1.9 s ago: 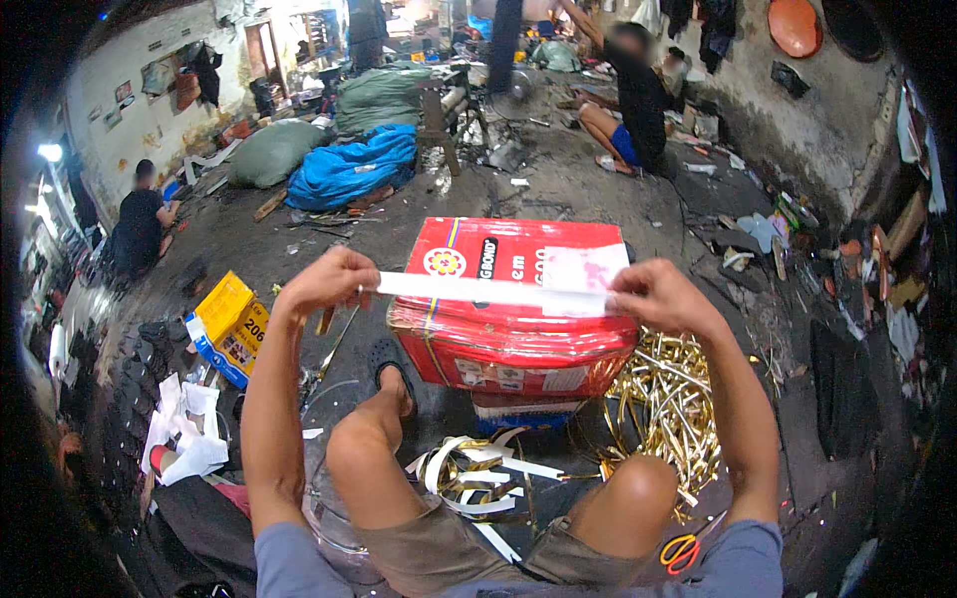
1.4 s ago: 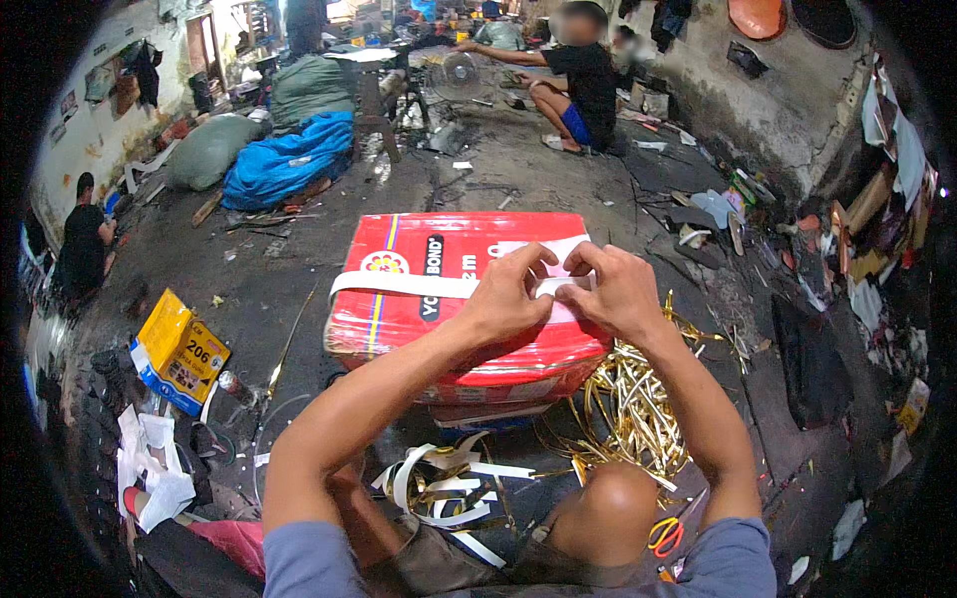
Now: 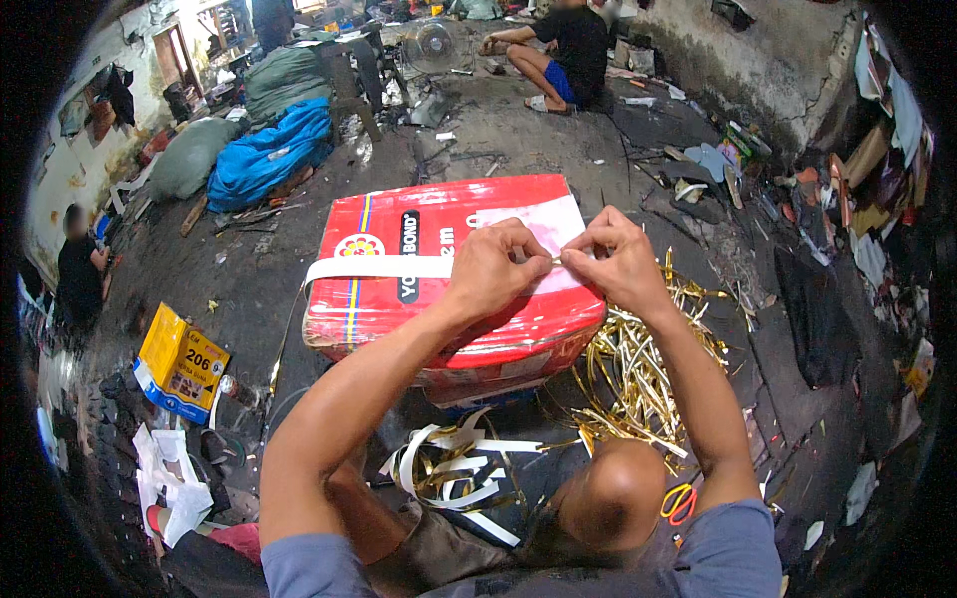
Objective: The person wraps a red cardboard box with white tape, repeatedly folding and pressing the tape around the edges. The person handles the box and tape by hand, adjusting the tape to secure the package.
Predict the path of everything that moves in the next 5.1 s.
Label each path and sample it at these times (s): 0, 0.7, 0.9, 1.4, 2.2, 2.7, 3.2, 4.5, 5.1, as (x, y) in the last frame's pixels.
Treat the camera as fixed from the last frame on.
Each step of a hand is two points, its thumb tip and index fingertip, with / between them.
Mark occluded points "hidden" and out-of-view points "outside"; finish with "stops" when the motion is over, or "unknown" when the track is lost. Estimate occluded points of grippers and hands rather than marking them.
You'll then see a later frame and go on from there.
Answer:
white and gold strip: (426, 266) (435, 265) (431, 270) (443, 266) (562, 258) (559, 290) (560, 313) hidden hidden
tangled bunch of white and gold strips: (446, 469) (446, 469) (446, 469) (446, 469) (446, 469) (446, 469) (446, 469) (446, 469) (528, 507)
left hand: (541, 260)/(535, 262) (568, 253)/(563, 249) (567, 256)/(562, 253) (578, 247)/(575, 251) (570, 251)/(565, 249) (567, 254)/(565, 252) (569, 253)/(570, 250) (528, 441)/(529, 420) (606, 399)/(599, 399)
right hand: (568, 256)/(570, 250) (579, 238)/(589, 261) (585, 236)/(593, 256) (588, 193)/(591, 225) (553, 308)/(549, 317) (548, 357)/(550, 360) (564, 367)/(572, 370) (759, 341)/(751, 349) (660, 395)/(656, 370)

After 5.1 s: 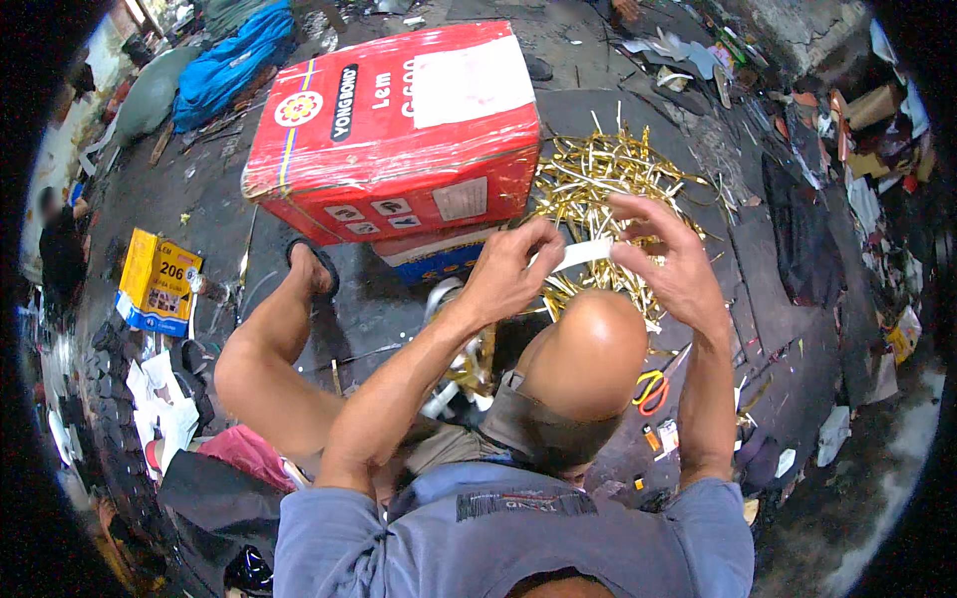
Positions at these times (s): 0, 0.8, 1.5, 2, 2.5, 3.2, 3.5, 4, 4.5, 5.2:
white and gold strip: (580, 254) (682, 74) (358, 156) (371, 96) (391, 113) (349, 118) (343, 119) (344, 120) (340, 120) (363, 122)
tangled bunch of white and gold strips: (464, 359) (429, 329) (409, 339) stops
left hand: (558, 248)/(552, 249) (467, 371)/(454, 349) (220, 177)/(218, 177) (357, 130)/(353, 144) (392, 80)/(383, 41) (487, 96)/(488, 91) (487, 94)/(488, 91) (484, 89)/(485, 90) (484, 89)/(482, 90) (522, 80)/(519, 85)

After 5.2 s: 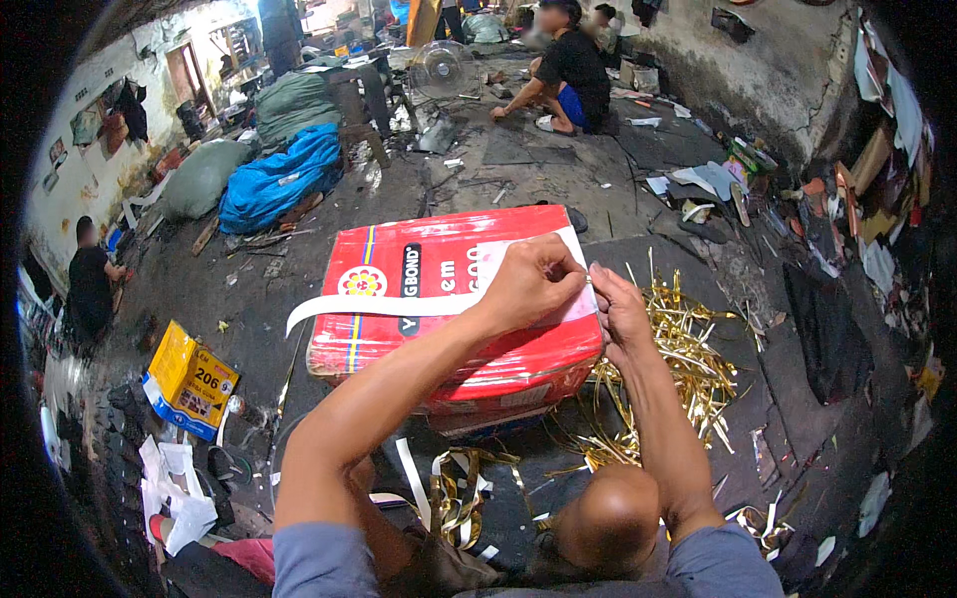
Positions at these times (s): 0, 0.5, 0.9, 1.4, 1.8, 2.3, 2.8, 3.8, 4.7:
white and gold strip: (426, 305) (427, 306) (433, 308) (439, 307) (567, 319) (568, 334) (663, 286) (602, 346) hidden
left hand: (578, 273)/(575, 276) (576, 272)/(569, 277) (575, 273)/(568, 276) (574, 273)/(570, 273) (565, 274)/(563, 273) (563, 277)/(569, 278) (581, 275)/(586, 269) (563, 290)/(569, 284) (555, 460)/(581, 435)
right hand: (592, 262)/(593, 281) (573, 235)/(584, 247) (580, 267)/(580, 281) (570, 316)/(570, 328) (572, 386)/(571, 386) (587, 392)/(589, 394) (722, 367)/(724, 368) (580, 273)/(587, 289) (724, 259)/(730, 253)

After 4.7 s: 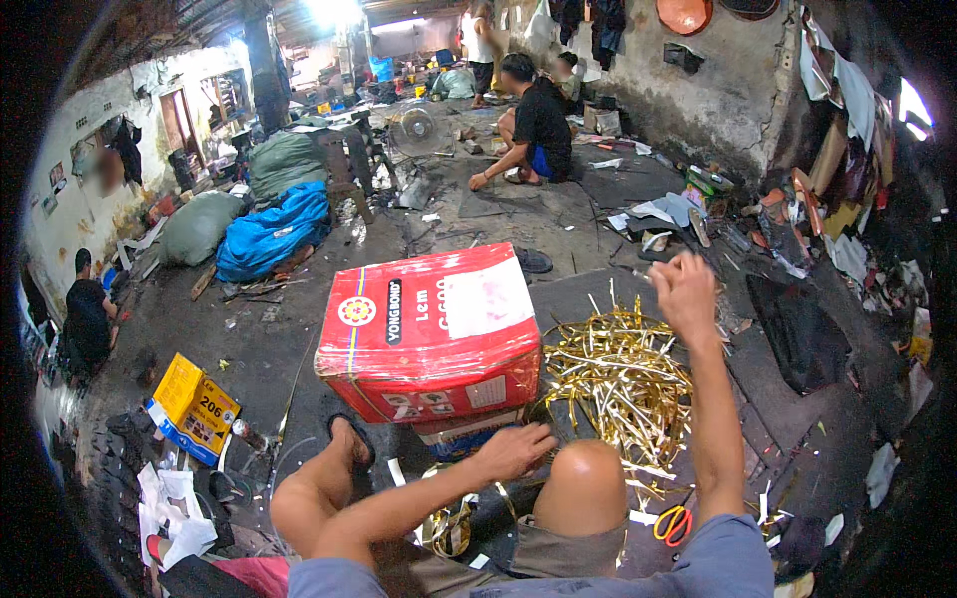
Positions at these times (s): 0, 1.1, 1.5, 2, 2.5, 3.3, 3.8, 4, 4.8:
white and gold strip: hidden (475, 450) (451, 473) (467, 447) (523, 395) (586, 380) (510, 443) (525, 406) (389, 325)
tangled bunch of white and gold strips: (449, 523) (495, 485) (479, 514) (472, 498) (502, 502) (453, 509) (465, 512) stops
left hand: (531, 464)/(552, 441) (445, 453)/(437, 430) (440, 418)/(421, 409) (373, 417)/(383, 390) (490, 472)/(481, 460) (520, 487)/(511, 487) (453, 446)/(508, 376) (494, 434)/(513, 438) (503, 302)/(497, 278)
right hand: (654, 273)/(661, 267) (483, 460)/(467, 447) (450, 489)/(452, 440) (452, 466)/(460, 458) (559, 328)/(552, 334) (681, 225)/(672, 245) (517, 465)/(508, 460) (541, 386)/(529, 402) (509, 304)/(516, 291)

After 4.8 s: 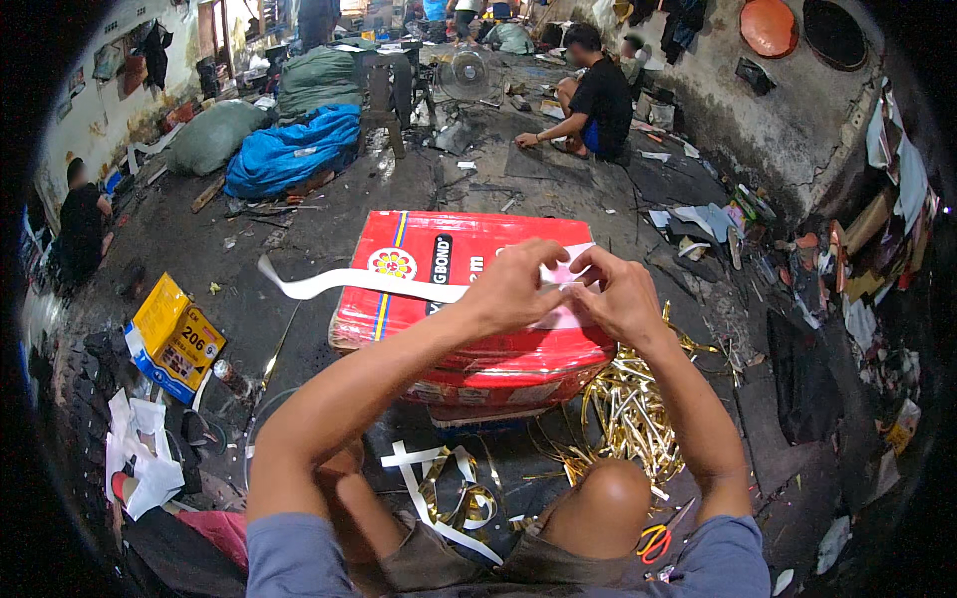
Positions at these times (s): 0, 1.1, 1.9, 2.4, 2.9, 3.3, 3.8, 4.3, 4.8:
white and gold strip: (419, 289) (431, 274) (436, 285) (443, 292) (443, 297) (443, 297) (555, 303) (552, 341) (573, 343)
left hand: (565, 290)/(562, 259) (572, 291)/(567, 289) (596, 288)/(589, 287) (593, 284)/(591, 286) (584, 291)/(582, 289) (582, 290)/(583, 287) (572, 288)/(574, 289) (572, 287)/(574, 286) (589, 291)/(595, 289)
right hand: (568, 293)/(578, 278) (594, 290)/(596, 285) (609, 278)/(616, 297) (630, 255)/(609, 291) (584, 269)/(580, 283) (564, 323)/(562, 332) (545, 368)/(546, 371) (551, 392)/(552, 398) (573, 402)/(574, 407)

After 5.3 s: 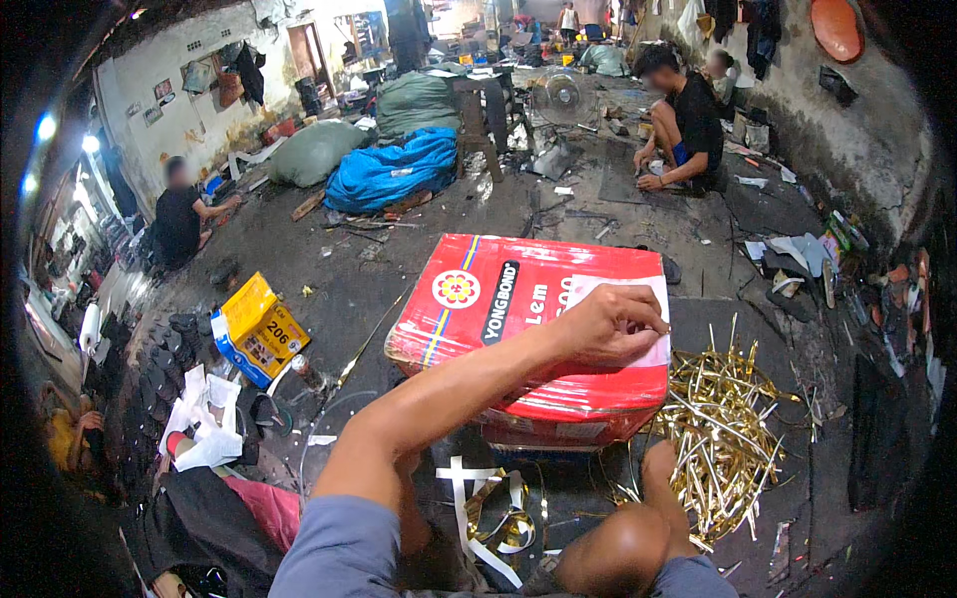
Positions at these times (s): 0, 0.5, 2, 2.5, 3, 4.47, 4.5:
white and gold strip: hidden hidden (572, 476) (699, 460) (537, 541) (531, 399) (530, 396)
left hand: (653, 337)/(662, 334) (665, 396)/(675, 354) (568, 530)/(553, 503) (495, 552)/(493, 549) (505, 444)/(506, 400) (501, 390)/(487, 402) (505, 388)/(491, 404)
right hand: (659, 446)/(659, 449) (656, 457)/(663, 460) (608, 421)/(621, 386) (884, 243)/(876, 233) (500, 463)/(503, 452) (517, 416)/(525, 401) (526, 408)/(533, 402)

